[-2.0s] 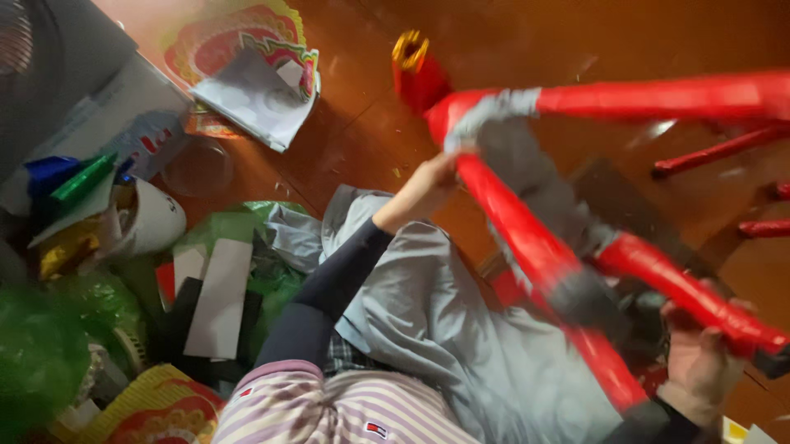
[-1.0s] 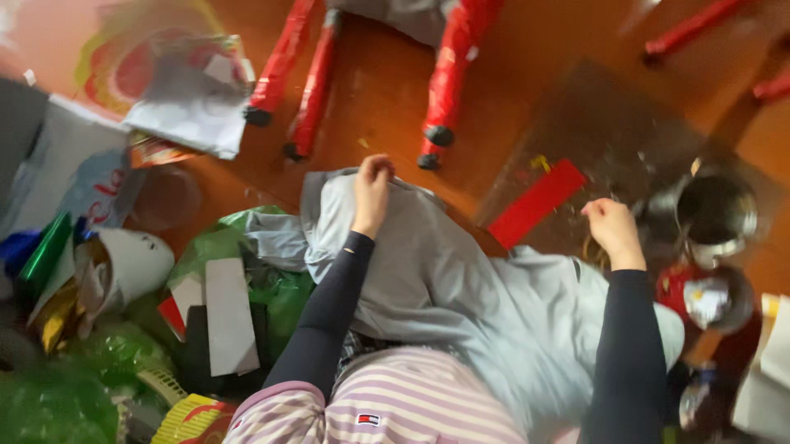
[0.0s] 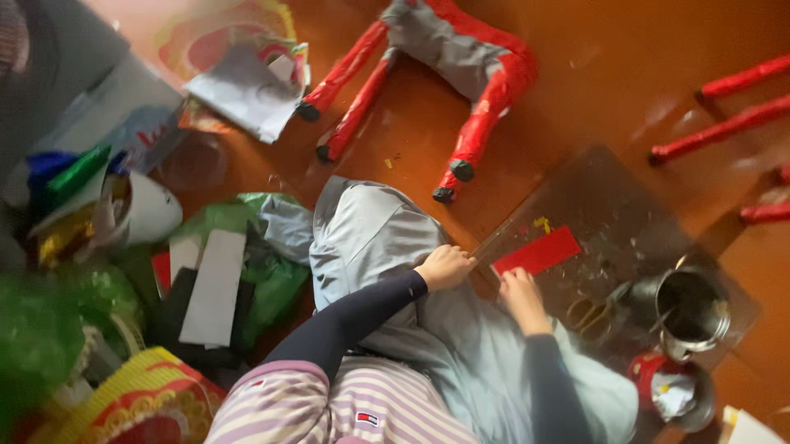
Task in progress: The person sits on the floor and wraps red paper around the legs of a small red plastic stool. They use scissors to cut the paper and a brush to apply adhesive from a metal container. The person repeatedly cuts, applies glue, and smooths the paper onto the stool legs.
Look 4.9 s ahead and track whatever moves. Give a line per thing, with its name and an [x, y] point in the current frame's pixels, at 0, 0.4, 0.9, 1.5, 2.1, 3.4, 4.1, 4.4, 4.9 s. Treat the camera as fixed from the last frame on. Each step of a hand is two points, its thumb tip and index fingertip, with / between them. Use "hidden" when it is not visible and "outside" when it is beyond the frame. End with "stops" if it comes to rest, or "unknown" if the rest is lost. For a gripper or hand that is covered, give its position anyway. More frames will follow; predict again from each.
red paper strip with white back: [537, 253] [542, 244] [493, 249] [495, 266] [527, 258] [535, 262] [532, 264] [509, 251] [519, 263]
gold-handled scissors: [595, 313] [595, 313] [595, 313] [595, 313] [595, 313] [595, 313] [595, 313] [598, 294] [604, 302]
left hand: [463, 272]/[464, 266] [461, 268]/[462, 263] [468, 262]/[476, 240] [469, 273]/[472, 261] [468, 255]/[470, 246] [474, 239]/[487, 212] [486, 253]/[483, 250] [481, 258]/[492, 244] [506, 264]/[518, 240]
right hand: [502, 283]/[505, 277] [530, 268]/[530, 266] [491, 274]/[494, 270] [524, 272]/[523, 265] [581, 270]/[577, 264] [585, 276]/[584, 275] [591, 271]/[589, 267] [579, 302]/[582, 304] [576, 300]/[598, 298]

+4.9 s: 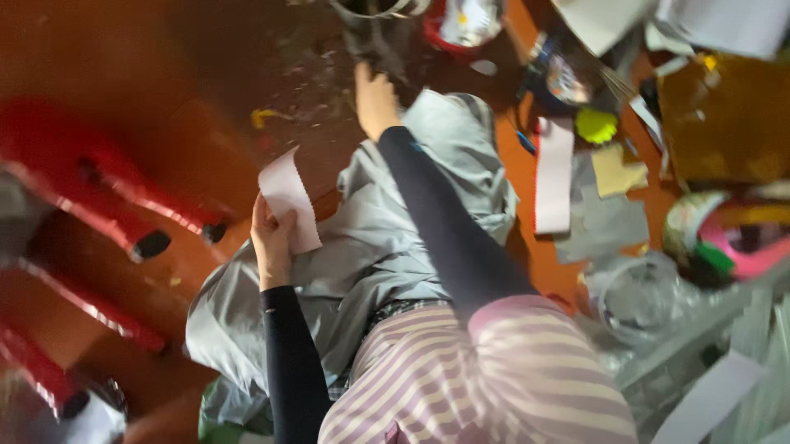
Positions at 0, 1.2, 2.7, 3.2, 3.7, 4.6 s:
red paper strip with white back: [289, 200] [240, 365] [255, 361] [264, 364] [249, 393] [255, 190]
gold-handled scissors: [370, 59] [316, 308] [284, 328] [280, 337] [262, 336] [328, 113]
left hand: [292, 212]/[268, 187] [233, 344]/[212, 346] [237, 342]/[225, 332] [244, 343]/[234, 329] [226, 370]/[208, 351] [262, 212]/[259, 196]
right hand: [365, 93]/[365, 64] [325, 318]/[318, 305] [293, 337]/[288, 321] [289, 348]/[285, 328] [279, 340]/[266, 326] [332, 114]/[335, 92]

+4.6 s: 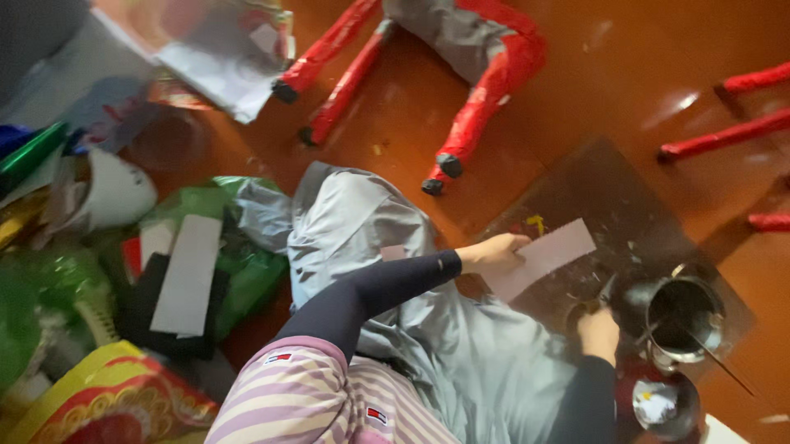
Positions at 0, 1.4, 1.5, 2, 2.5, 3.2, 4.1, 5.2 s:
red paper-covered four-legged figure (stool): [463, 37] [463, 37] [463, 37] [463, 37] [463, 37] [463, 37] [463, 37] [561, 37]
red paper strip with white back: [541, 258] [523, 238] [521, 238] [519, 241] [520, 243] [521, 243] [558, 249] [524, 262]
gold-handled scissors: [592, 308] [625, 307] stops
thin wooden glue brush: [647, 333] [546, 266] [545, 252] [511, 296] [541, 289] [561, 267] [671, 322] [671, 322]
left hand: [520, 262]/[530, 257] [504, 244]/[507, 247] [503, 244]/[506, 248] [497, 248]/[498, 252] [500, 248]/[504, 253] [499, 249]/[502, 255] [528, 240]/[527, 244] [483, 132]/[478, 78]
right hand: [583, 306]/[600, 307] [544, 308]/[548, 290] [545, 294]/[546, 275] [499, 335]/[504, 323] [515, 339]/[530, 317] [538, 288]/[547, 267] [556, 280]/[561, 279] [535, 278]/[536, 275]

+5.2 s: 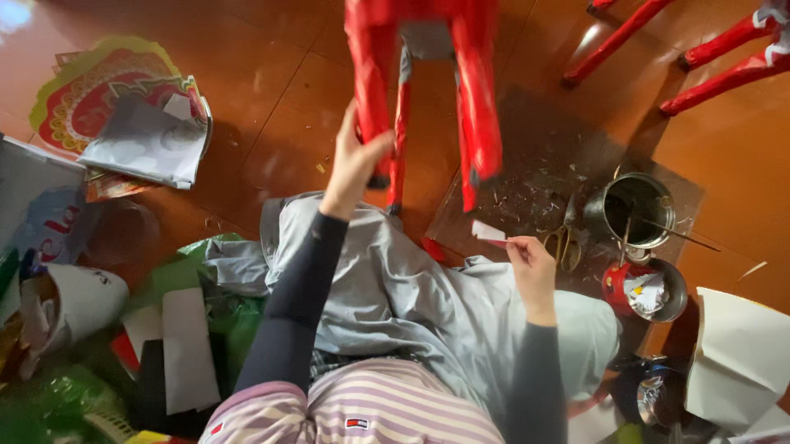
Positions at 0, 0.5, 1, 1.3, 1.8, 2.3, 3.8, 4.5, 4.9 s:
red paper-covered four-legged figure (stool): [422, 25] [464, 12] outside outside [461, 10] [462, 17] [474, 27] [471, 33] [474, 33]
red paper strip with white back: [491, 234] [523, 256] [440, 61] [449, 59] [453, 62] [452, 58] [460, 57] [459, 66] [461, 64]
left hand: [392, 133]/[369, 88] [413, 176]/[389, 124] [416, 128]/[387, 66] [436, 51]/outside [436, 53]/outside [435, 56]/outside [439, 87]/outside stops
right hand: [508, 245]/[508, 242] [491, 174]/[489, 171] [483, 10]/[498, 13] [482, 5]/[504, 5] [487, 2]/outside [472, 58]/outside [466, 88]/[461, 73] [467, 87]/[476, 70] [471, 79]/[474, 63]

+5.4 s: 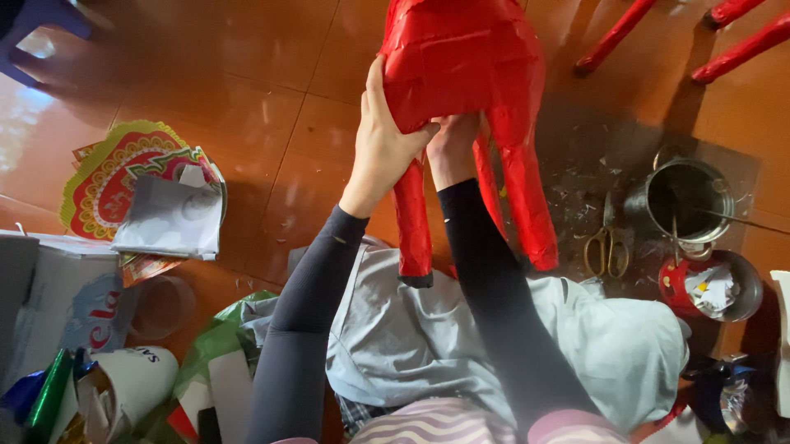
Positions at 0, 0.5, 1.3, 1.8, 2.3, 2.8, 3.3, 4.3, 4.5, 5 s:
red paper-covered four-legged figure (stool): [462, 59] [457, 51] [440, 49] [469, 47] [504, 48] [423, 75] [398, 81] [390, 60] [385, 58] [384, 55]
red paper strip with white back: [457, 89] [447, 78] [447, 78] [471, 76] hidden hidden hidden hidden hidden hidden
left hand: [437, 125]/[375, 53] [440, 117]/[376, 43] [406, 92]/[392, 43] [416, 198]/[424, 187] [337, 163]/[314, 143] [344, 183]/[326, 169] [340, 182]/[322, 173] [338, 185]/[316, 172] [337, 187]/[318, 176] [342, 186]/[325, 179]
right hand: [474, 77]/[463, 56] [465, 141]/[462, 132] [450, 88]/[474, 42] [393, 228]/[407, 186] [472, 196]/[482, 170] [459, 175]/[472, 155] [469, 170]/[474, 168] [502, 142]/[503, 130] [498, 116]/[497, 108] [495, 112]/[490, 111]

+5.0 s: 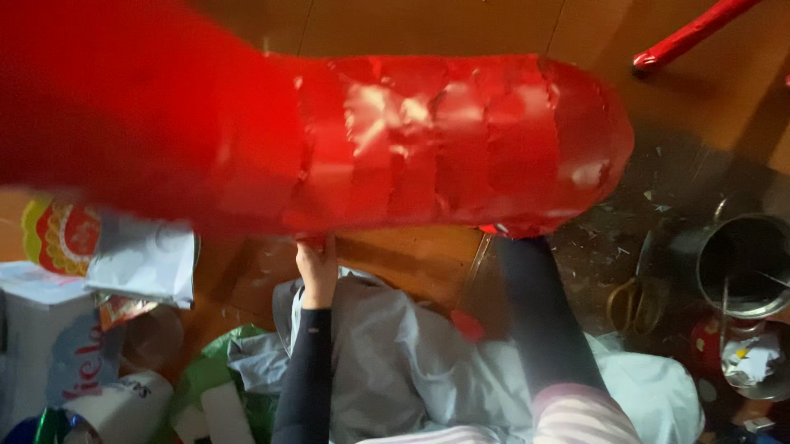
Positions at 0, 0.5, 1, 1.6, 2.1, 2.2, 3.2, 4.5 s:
red paper-covered four-legged figure (stool): [370, 142] [375, 183] [445, 294] stops
small red paper piece with white back: [467, 324] [467, 324] [467, 324] [469, 321] [479, 304] [475, 295] [461, 289] [457, 285]
thin wooden glue brush: [725, 308] [725, 308] [725, 308] [725, 308] [725, 308] [725, 308] [702, 285] [476, 327]
left hand: [330, 236]/[311, 228] [331, 233]/[307, 220] [324, 234]/[292, 220] [467, 345]/[455, 342] [458, 303]/[456, 292] [460, 296]/[460, 286] [459, 283]/[460, 284] [441, 290]/[453, 267]
right hand: [497, 146]/[492, 145] [496, 215]/[491, 214] [504, 275]/[498, 281] [480, 326]/[469, 305] [474, 309]/[472, 300] [474, 309]/[472, 295] [696, 293]/[695, 283] [520, 369]/[514, 353]

